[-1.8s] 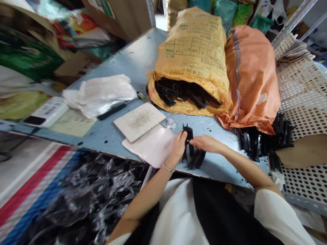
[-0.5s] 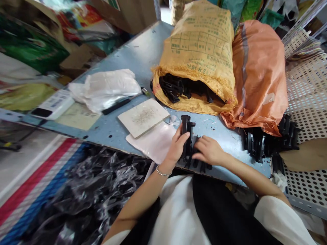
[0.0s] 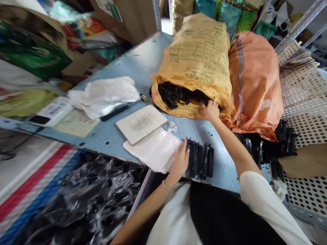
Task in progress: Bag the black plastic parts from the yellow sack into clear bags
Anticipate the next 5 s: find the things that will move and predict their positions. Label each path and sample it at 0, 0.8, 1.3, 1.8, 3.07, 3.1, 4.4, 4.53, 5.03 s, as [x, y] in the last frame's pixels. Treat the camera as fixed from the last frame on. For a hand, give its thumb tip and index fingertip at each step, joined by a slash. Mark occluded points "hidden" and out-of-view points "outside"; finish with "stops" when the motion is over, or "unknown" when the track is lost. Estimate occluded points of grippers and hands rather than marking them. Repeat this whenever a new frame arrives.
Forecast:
black plastic part pair: [192, 157] hidden hidden [201, 161] stops
black plastic part pair: hidden [196, 144] [182, 139] [190, 156] [192, 160] stops
black plastic part pair: hidden [212, 110] [212, 110] [210, 109] [185, 155] [186, 156] [171, 168] [173, 165] [118, 178]
clear plastic bag: hidden hidden hidden hidden hidden hidden [165, 158] [168, 154] [118, 172]
left hand: [187, 149]/[187, 139] [198, 145]/[193, 130] [181, 137]/[178, 129] [189, 149]/[185, 139] [187, 153]/[179, 141] [188, 152]/[180, 141] [156, 155]/[165, 149] [162, 167]/[174, 156] [128, 197]/[133, 182]
right hand: [204, 107]/[206, 106] [199, 131]/[200, 133] [189, 152]/[192, 154] [208, 114]/[209, 105] [215, 157]/[217, 148] [215, 156]/[217, 147] [182, 164]/[171, 176] [185, 159]/[173, 173] [185, 178]/[184, 170]

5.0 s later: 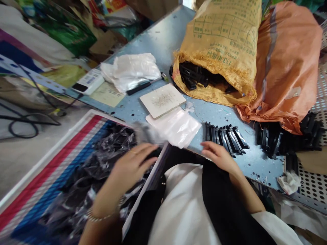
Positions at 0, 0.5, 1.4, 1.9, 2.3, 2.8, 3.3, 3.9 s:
black plastic part pair: [219, 137] [219, 137] [219, 137] [219, 137] [219, 137] [217, 142] [196, 136] [194, 134]
black plastic part pair: [209, 133] [207, 138] [194, 134] [189, 137] [125, 139] hidden hidden hidden
clear plastic bag: hidden [182, 129] [183, 133] [188, 130] [123, 137] hidden hidden hidden
left hand: [153, 159]/[157, 148] [183, 131]/[183, 133] [176, 132]/[179, 118] [185, 146]/[194, 131] [132, 154]/[137, 147] [186, 133]/[185, 135] [179, 127]/[173, 126] [178, 133]/[187, 121]
right hand: [202, 152]/[200, 147] [211, 146]/[213, 145] [197, 139]/[191, 141] [191, 140]/[192, 143] [216, 146]/[215, 141] [220, 149]/[221, 145] [199, 144]/[194, 146] [197, 138]/[190, 139]

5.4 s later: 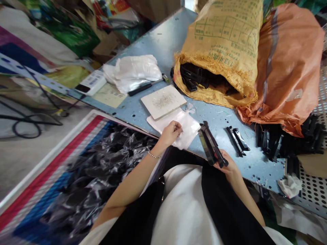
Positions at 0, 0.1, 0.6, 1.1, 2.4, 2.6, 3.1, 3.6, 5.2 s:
black plastic part pair: [238, 140] [238, 140] [238, 140] [238, 140] [238, 141] [230, 136] [204, 139] [199, 136] hidden
black plastic part pair: [212, 144] [200, 143] [205, 140] [200, 141] hidden hidden hidden hidden hidden
clear plastic bag: hidden hidden hidden hidden [179, 128] [181, 129] [184, 133] [198, 134] hidden
right hand: [210, 155]/[211, 156] [203, 153]/[202, 153] [209, 149]/[205, 150] [203, 148]/[199, 149] [243, 147]/[243, 145] [233, 145]/[232, 145] [206, 149]/[204, 150] [200, 144]/[199, 146] [215, 135]/[211, 135]

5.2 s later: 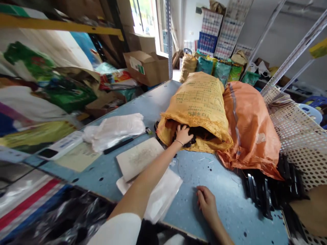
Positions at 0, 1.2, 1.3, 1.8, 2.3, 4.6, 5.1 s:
black plastic part pair: hidden [202, 209] [203, 213] [202, 200] [192, 199] [201, 233] [201, 233]
black plastic part pair: hidden [200, 153] [200, 153] [200, 153] [200, 153] [191, 197] [192, 202]
right hand: [198, 191]/[195, 190] [205, 194]/[208, 191] [205, 194]/[207, 195] [209, 187]/[207, 196] [196, 190]/[197, 197] [194, 218]/[198, 221] [182, 164]/[185, 158]

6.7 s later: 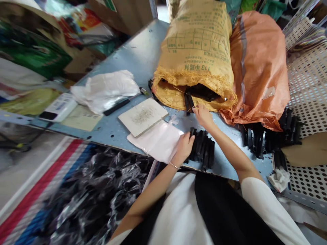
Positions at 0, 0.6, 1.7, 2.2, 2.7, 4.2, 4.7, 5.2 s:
black plastic part pair: [202, 148] [202, 148] [202, 148] [202, 148] [202, 148] [202, 148] [214, 146] [215, 142]
black plastic part pair: [189, 102] [189, 140] [194, 149] [195, 147] hidden [200, 145] stops
black plastic part pair: hidden hidden hidden hidden hidden [187, 137] [187, 144] [188, 146]
left hand: [193, 135]/[193, 133] [188, 130]/[191, 126] unknown
right hand: [194, 109]/[196, 108] [197, 132]/[197, 130] [206, 111]/[204, 108] [203, 104]/[204, 106] [208, 135]/[207, 133] [189, 162]/[195, 158] [215, 152]/[214, 142] [192, 163]/[193, 155]

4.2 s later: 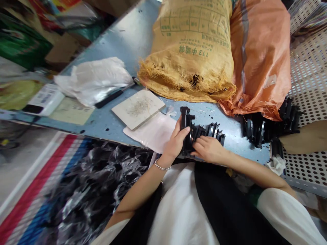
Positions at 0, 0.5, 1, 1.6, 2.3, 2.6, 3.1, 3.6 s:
black plastic part pair: hidden [193, 136] [193, 136] [193, 136] [193, 136] [193, 136] [195, 138] [186, 144]
black plastic part pair: [186, 128] [186, 136] [187, 137] [185, 136] [177, 134] [152, 156] hidden hidden
clear plastic bag: hidden hidden hidden [163, 138] [172, 131] [146, 151] hidden hidden
clear plastic bag: hidden hidden hidden hidden hidden [156, 134] [157, 137] [161, 139]
right hand: [189, 153]/[195, 149] [214, 143]/[214, 133] [193, 154]/[193, 147] [191, 146]/[185, 151] [185, 141]/[180, 149] [173, 170]/[170, 155] [199, 145]/[203, 143] [191, 152]/[191, 152]

